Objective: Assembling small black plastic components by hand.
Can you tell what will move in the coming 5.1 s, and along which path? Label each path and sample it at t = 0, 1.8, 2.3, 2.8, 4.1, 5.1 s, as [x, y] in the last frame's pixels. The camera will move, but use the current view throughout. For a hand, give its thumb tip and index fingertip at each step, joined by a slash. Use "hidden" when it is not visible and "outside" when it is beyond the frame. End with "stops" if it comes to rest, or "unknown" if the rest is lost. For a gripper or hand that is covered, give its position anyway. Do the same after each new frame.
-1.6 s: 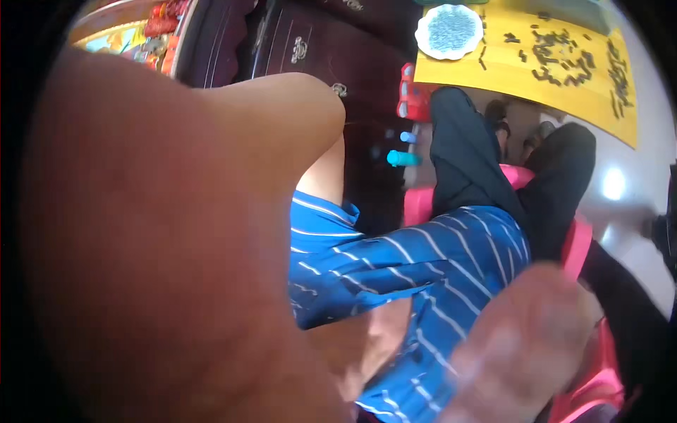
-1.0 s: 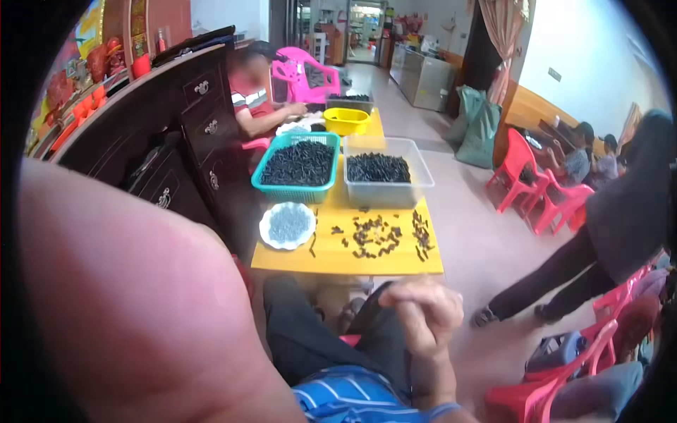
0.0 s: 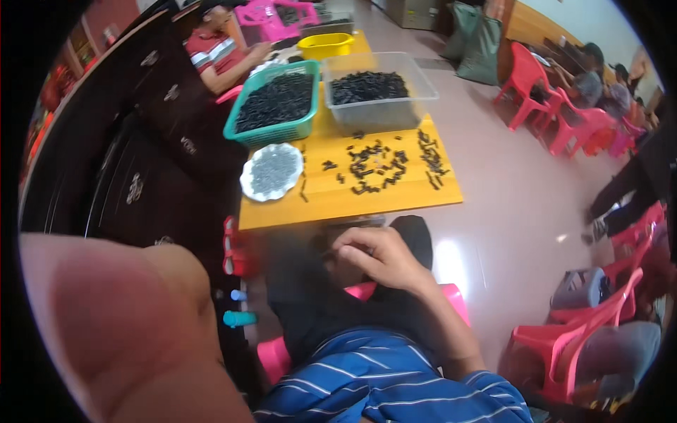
small black plastic component: hidden hidden hidden hidden [376, 213] [398, 195]
right hand: [345, 249]/[340, 247] [374, 213]/[370, 210] [399, 191]/[410, 172] [406, 189]/[416, 174] [382, 220]/[383, 214] [399, 197]/[396, 193]

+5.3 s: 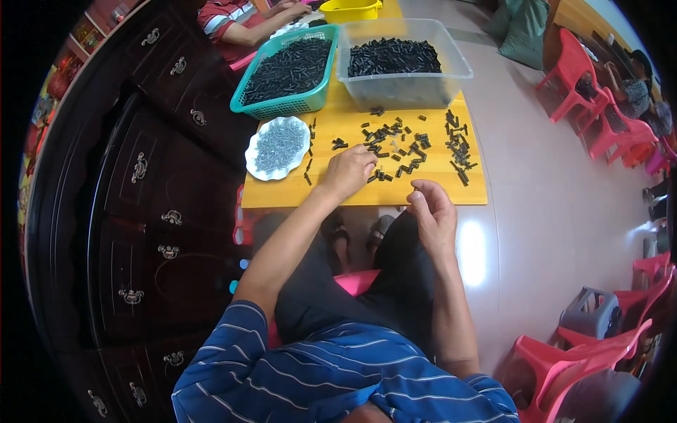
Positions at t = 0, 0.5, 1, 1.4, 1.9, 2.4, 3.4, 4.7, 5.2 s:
small black plastic component: [415, 189] [416, 190] [414, 190] [403, 195] [397, 205] [415, 191] [397, 199] [386, 208] [388, 209]
small black plastic sleeve: hidden hidden hidden hidden [371, 165] [371, 165] [388, 197] [383, 207] [384, 208]
left hand: [372, 165]/[375, 163] [380, 167]/[386, 163] [382, 164]/[379, 162] [389, 187]/[389, 184] [392, 204]/[396, 196] [362, 176]/[364, 167] [385, 198]/[384, 191] [376, 208]/[377, 205] [379, 207]/[381, 203]
right hand: [415, 192]/[413, 184] [416, 193]/[417, 186] [415, 194]/[414, 186] [408, 197]/[405, 189] [401, 205]/[398, 202] [421, 192]/[416, 188] [403, 202]/[401, 195] [392, 209]/[391, 207] [393, 209]/[392, 205]

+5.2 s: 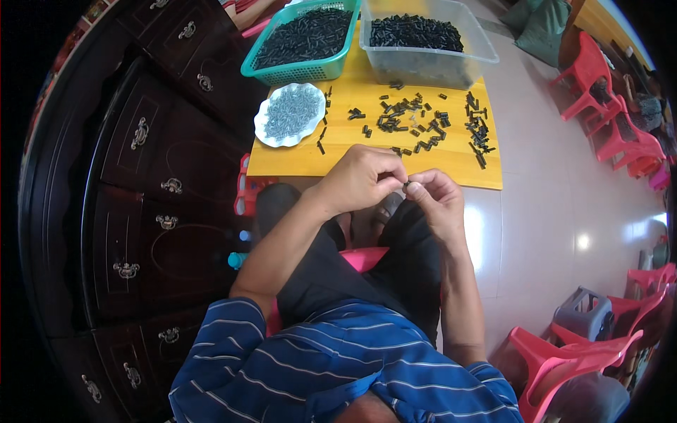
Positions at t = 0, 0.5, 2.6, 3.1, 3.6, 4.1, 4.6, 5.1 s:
left hand: [398, 181]/[401, 178] [399, 178]/[409, 165] [408, 191]/[416, 171] [402, 181]/[403, 162] [301, 57]/[288, 33] [249, 148]/[237, 139] [267, 147]/[271, 152] [267, 151]/[274, 160]
right hand: [411, 185]/[410, 181] [410, 185]/[406, 180] [417, 181]/[412, 186] [419, 177]/[409, 177] [407, 183]/[400, 180] [465, 162]/[458, 160] [517, 167]/[518, 169] [508, 168]/[502, 163]

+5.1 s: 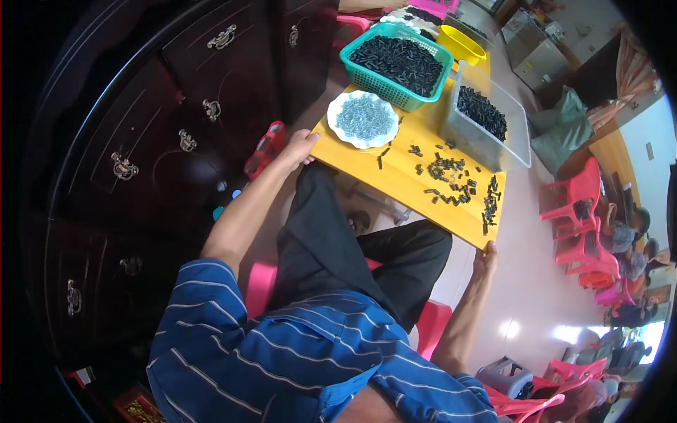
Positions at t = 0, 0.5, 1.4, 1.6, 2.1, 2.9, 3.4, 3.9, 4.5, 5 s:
left hand: [318, 133]/[318, 143] [308, 143]/[309, 154] [306, 147]/[304, 139] [386, 196]/[387, 189] [405, 230]/[405, 226] [402, 229]/[401, 225] [402, 226]/[401, 221] [421, 203]/[426, 194] [420, 206]/[423, 201] [417, 204]/[413, 204]
right hand: [492, 241]/[489, 235] [493, 244]/[489, 238] [503, 223]/[509, 217] [473, 193]/[474, 189] [455, 186]/[457, 185] [461, 186]/[462, 185] [454, 185]/[459, 187] [457, 186]/[456, 187] [425, 207]/[426, 205] [422, 207]/[426, 205]

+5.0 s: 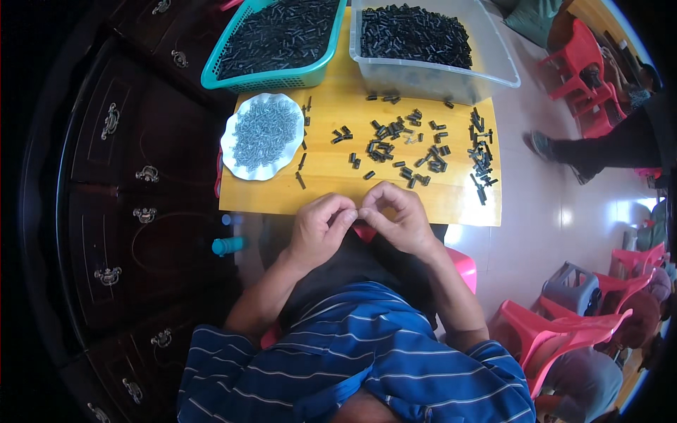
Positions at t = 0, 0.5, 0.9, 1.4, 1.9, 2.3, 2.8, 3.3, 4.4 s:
small black plastic component: hidden hidden hidden [413, 182] [413, 182] [416, 178] [424, 175] [395, 194] [410, 192]
left hand: [354, 211]/[351, 211] [358, 219]/[356, 221] [354, 214]/[352, 214] [352, 212]/[350, 212] [359, 218]/[357, 217] [359, 216]/[358, 216] [375, 206]/[375, 204] [387, 194]/[387, 191] [399, 186]/[399, 185]
right hand: [362, 213]/[368, 209] [374, 207]/[377, 204] [414, 145]/[416, 140] [445, 170]/[446, 166] [413, 187]/[423, 181] [419, 187]/[423, 180] [428, 186]/[428, 179] [398, 198]/[394, 187] [418, 189]/[412, 189]

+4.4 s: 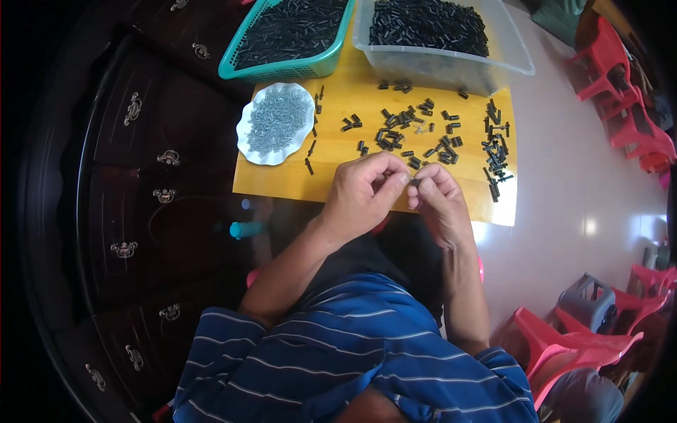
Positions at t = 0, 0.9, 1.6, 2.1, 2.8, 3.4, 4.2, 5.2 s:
small black plastic component: [414, 182] [419, 180] [425, 179] [428, 178] [433, 170] [430, 172] [416, 180] [410, 184]
left hand: [402, 175]/[402, 173] [411, 186]/[410, 184] [404, 211]/[406, 206] [359, 166]/[357, 154] [380, 148]/[382, 143] [377, 148]/[374, 144] [393, 165]/[395, 154] [402, 181]/[407, 174]
right hand: [422, 179]/[417, 179] [430, 176]/[422, 180] [416, 202]/[413, 197] [439, 173]/[435, 170] [442, 173]/[438, 167] [439, 175]/[436, 169] [423, 181]/[419, 178] [414, 184]/[415, 180]

